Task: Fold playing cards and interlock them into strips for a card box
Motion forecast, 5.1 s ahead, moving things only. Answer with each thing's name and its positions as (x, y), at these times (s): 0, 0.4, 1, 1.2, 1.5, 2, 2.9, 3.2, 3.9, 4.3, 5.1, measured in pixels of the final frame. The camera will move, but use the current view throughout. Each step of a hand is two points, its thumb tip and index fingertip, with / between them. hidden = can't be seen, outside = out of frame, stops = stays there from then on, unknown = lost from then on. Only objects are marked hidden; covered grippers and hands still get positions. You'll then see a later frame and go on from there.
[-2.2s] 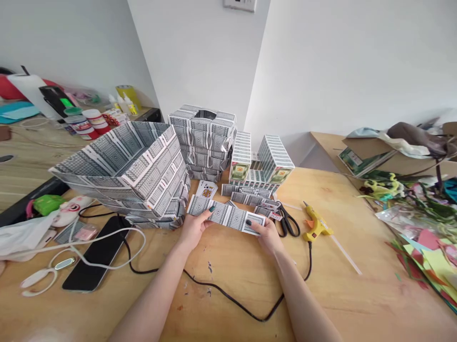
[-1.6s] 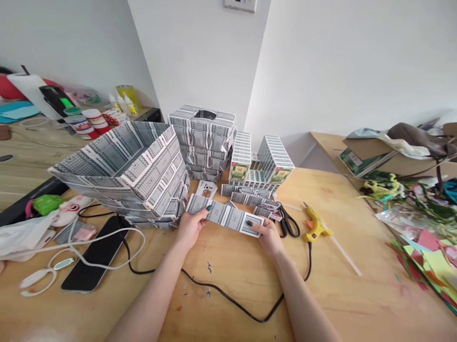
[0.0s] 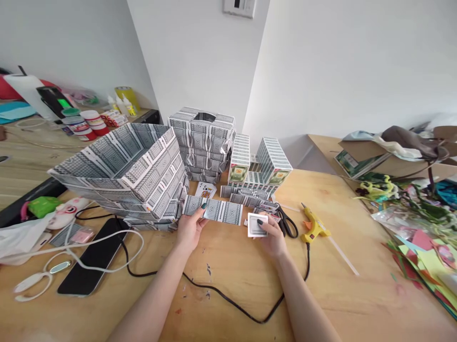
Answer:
long strip of interlocked cards: (214, 210) (219, 215) (223, 215) (224, 217) (214, 237) (216, 248) stops
playing card with patterned back: (257, 225) (247, 237) (252, 235) (261, 228) (259, 226) (243, 251) (239, 246) (248, 217) (242, 219) (234, 222) (220, 208)
folded card sleeve: hidden hidden hidden hidden (228, 210) (228, 210) (233, 208) (225, 210) (224, 213) (218, 215) (209, 209)
folded card sleeve: (233, 214) (238, 220) (243, 220) (243, 228) (209, 252) (213, 264) stops
left hand: (206, 209)/(203, 205) (213, 213)/(210, 209) (218, 216)/(216, 211) (219, 215)/(214, 207) (216, 216)/(210, 203) (215, 217)/(217, 212) (231, 204)/(231, 200) (223, 203)/(222, 202) (221, 206)/(219, 205) (221, 208)/(219, 205) (211, 201)/(211, 201)
right hand: (259, 224)/(260, 221) (250, 231)/(251, 232) (253, 225)/(256, 230) (261, 220)/(265, 225) (263, 219)/(266, 225) (243, 239)/(245, 241) (242, 235)/(242, 237) (255, 215)/(255, 216) (247, 218)/(247, 218) (243, 222)/(244, 225) (237, 224)/(237, 226)

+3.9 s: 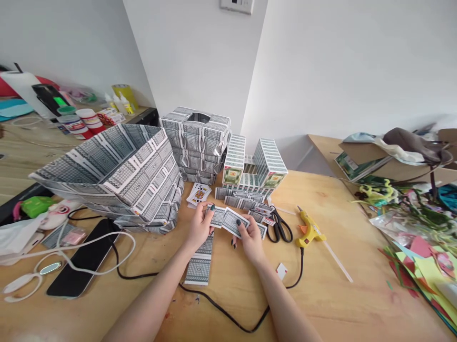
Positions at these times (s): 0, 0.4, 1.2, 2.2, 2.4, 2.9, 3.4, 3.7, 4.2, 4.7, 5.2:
long strip of interlocked cards: (201, 256) (201, 256) (201, 256) (209, 247) (206, 240) (207, 239) (201, 239) stops
playing card with patterned back: (235, 223) (227, 226) (213, 211) (213, 209) (205, 207) (215, 211) (211, 205) (214, 207) (216, 213) stops
folded card sleeve: (216, 217) (210, 219) (202, 212) hidden hidden hidden (200, 210) (202, 210) (204, 214) stops
folded card sleeve: (198, 272) (198, 272) (198, 272) (220, 256) (218, 245) (218, 242) (240, 232) (236, 223) (236, 223) (236, 223) (241, 223)
left hand: (214, 209)/(212, 208) (214, 212)/(212, 208) (204, 204)/(205, 204) (208, 211)/(208, 201) (202, 209)/(199, 200) (213, 213)/(211, 203) (206, 211)/(201, 203) (208, 212)/(204, 203) (208, 212)/(207, 206) (205, 210)/(209, 206) (209, 213)/(208, 208)
right hand: (240, 222)/(240, 222) (235, 226)/(237, 229) (229, 229)/(230, 230) (224, 238)/(226, 228) (218, 254)/(220, 228) (221, 249)/(218, 227) (239, 235)/(244, 217) (241, 224)/(246, 207) (238, 227)/(245, 211) (242, 226)/(245, 211) (247, 223)/(252, 213)

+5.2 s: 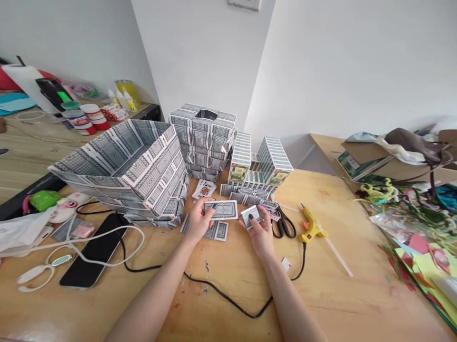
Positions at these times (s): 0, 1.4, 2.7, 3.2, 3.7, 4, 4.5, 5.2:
playing card with patterned back: (223, 210) (225, 210) (225, 216) (224, 220) (225, 224) (228, 224) stops
folded card sleeve: (212, 210) (214, 212) (215, 216) (214, 217) (215, 221) (219, 222) (220, 222) (223, 223)
folded card sleeve: (251, 217) (249, 218) (247, 220) (245, 223) (240, 226) stops
left hand: (216, 208)/(214, 203) (220, 210)/(218, 203) (221, 213)/(223, 207) (220, 215)/(220, 210) (220, 214)/(219, 214) (223, 216)/(223, 217) stops
right hand: (253, 218)/(257, 209) (253, 219)/(257, 215) (251, 218)/(256, 214) (244, 225)/(246, 213) (239, 228)/(240, 217) (235, 230)/(236, 219) (236, 227)/(240, 219) (236, 226)/(238, 220)

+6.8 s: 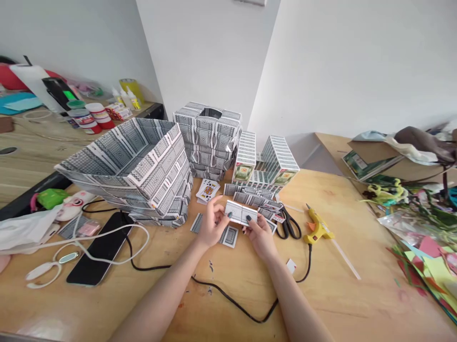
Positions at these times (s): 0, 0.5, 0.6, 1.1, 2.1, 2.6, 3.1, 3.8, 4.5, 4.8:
playing card with patterned back: (241, 214) (234, 213) (234, 213) (234, 213) (236, 213) (236, 212) (236, 211) (230, 209) (223, 209) (223, 210)
folded card sleeve: (233, 211) (226, 213) (226, 213) (226, 213) (228, 212) (228, 214) (228, 213) (220, 207) (214, 206) (214, 206)
folded card sleeve: (249, 218) (243, 213) (243, 213) (243, 213) (243, 213) (244, 211) (244, 209) (240, 209) (232, 212) (232, 213)
playing card with patterned back: hidden (208, 189) (208, 189) (211, 192) (258, 214) (268, 214) (267, 213) (259, 214) (251, 219) (251, 220)
left hand: (226, 215)/(220, 198) (213, 205)/(214, 190) (212, 205)/(214, 192) (208, 204)/(212, 195) (234, 222)/(239, 208) (233, 220)/(237, 204) (233, 220)/(236, 205) (226, 210)/(221, 193) (223, 209)/(219, 200) (224, 210)/(219, 201)
right hand: (249, 220)/(252, 216) (245, 219)/(252, 208) (246, 219)/(252, 209) (246, 220)/(245, 217) (264, 222)/(263, 213) (277, 220)/(277, 214) (279, 218)/(277, 215) (268, 216)/(266, 213) (253, 222)/(254, 216) (254, 222)/(254, 218)

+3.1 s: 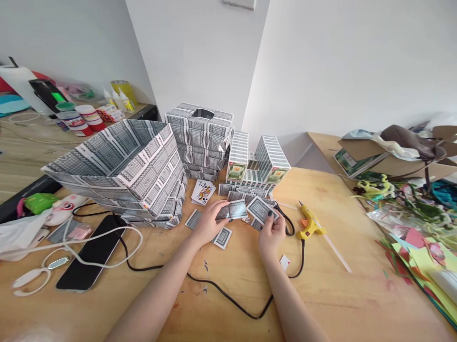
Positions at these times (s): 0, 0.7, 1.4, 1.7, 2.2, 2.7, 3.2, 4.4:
playing card with patterned back: (231, 210) (224, 208) (217, 208) stops
folded card sleeve: (223, 213) (215, 207) (209, 206) stops
folded card sleeve: (238, 208) (234, 208) (227, 211) (227, 212) (227, 215) (227, 215) (227, 218) (226, 214)
playing card with patterned back: (261, 211) (253, 212) (245, 217) stops
left hand: (227, 219)/(231, 204) (221, 209)/(215, 193) (218, 209)/(213, 200) (219, 209)/(214, 201) (219, 210)/(215, 201) stops
right hand: (272, 216)/(270, 212) (262, 214)/(260, 211) (247, 221)/(249, 214) (248, 220)/(248, 216) stops

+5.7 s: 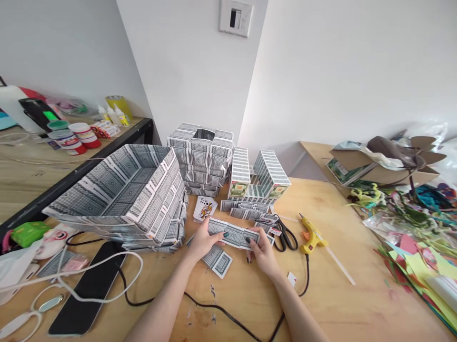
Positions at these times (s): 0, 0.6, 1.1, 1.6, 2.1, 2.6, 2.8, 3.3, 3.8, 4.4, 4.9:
playing card with patterned back: (224, 232) (225, 231) (225, 231) (226, 231) (223, 227) (219, 226) (220, 226) (221, 227) (227, 227) (241, 242) (246, 232)
folded card sleeve: (216, 228) (217, 227) (217, 228) (218, 229) (215, 226) (209, 227) (211, 226) (212, 226) (218, 225) (238, 254) (243, 244)
folded card sleeve: (233, 235) (234, 234) (234, 234) (235, 234) (233, 228) (228, 225) (230, 226) (230, 229) (237, 228) (244, 230) (248, 220)
playing card with patterned back: (248, 239) (250, 238) (248, 237) (249, 237) (248, 229) (241, 222) (238, 225) hidden hidden hidden hidden
left hand: (226, 233)/(220, 223) (226, 232)/(220, 222) (226, 232)/(220, 222) (226, 233)/(220, 223) (224, 228)/(216, 219) (220, 226)/(211, 219) (222, 227)/(212, 219) (223, 229)/(214, 219) (219, 225)/(214, 217) (211, 223)/(211, 209) (207, 222)/(210, 212)
right hand: (249, 239)/(250, 236) (249, 231)/(247, 233) (247, 231)/(246, 233) (247, 231)/(246, 233) (252, 232)/(253, 222) (236, 230)/(245, 214) (236, 229)/(239, 216) (234, 229)/(230, 239) (243, 227)/(239, 238) (249, 229)/(246, 230) (247, 227)/(247, 220)

